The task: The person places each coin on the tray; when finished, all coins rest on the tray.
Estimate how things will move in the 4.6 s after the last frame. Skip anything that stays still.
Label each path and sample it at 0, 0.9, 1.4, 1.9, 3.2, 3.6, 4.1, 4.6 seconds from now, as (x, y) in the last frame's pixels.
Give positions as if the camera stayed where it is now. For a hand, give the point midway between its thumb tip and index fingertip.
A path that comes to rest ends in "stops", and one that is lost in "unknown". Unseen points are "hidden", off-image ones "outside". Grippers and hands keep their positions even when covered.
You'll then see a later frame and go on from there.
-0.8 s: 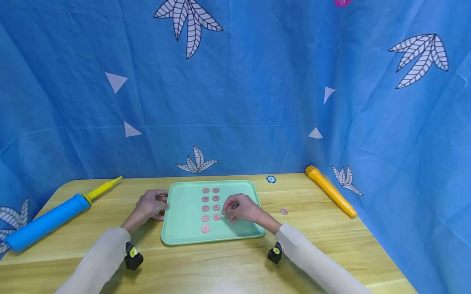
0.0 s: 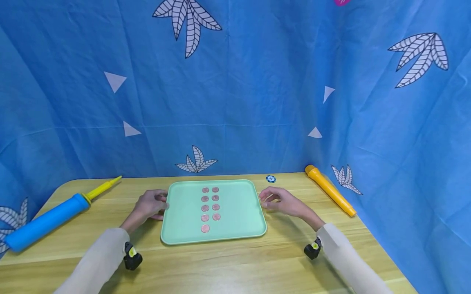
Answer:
copper coin: (284, 211) (284, 211) (284, 211) (283, 212) (233, 219) (221, 225) (218, 226) hidden
right hand: (263, 201) (285, 208) (284, 209) (284, 210) (237, 215) (225, 220) (222, 221) unknown

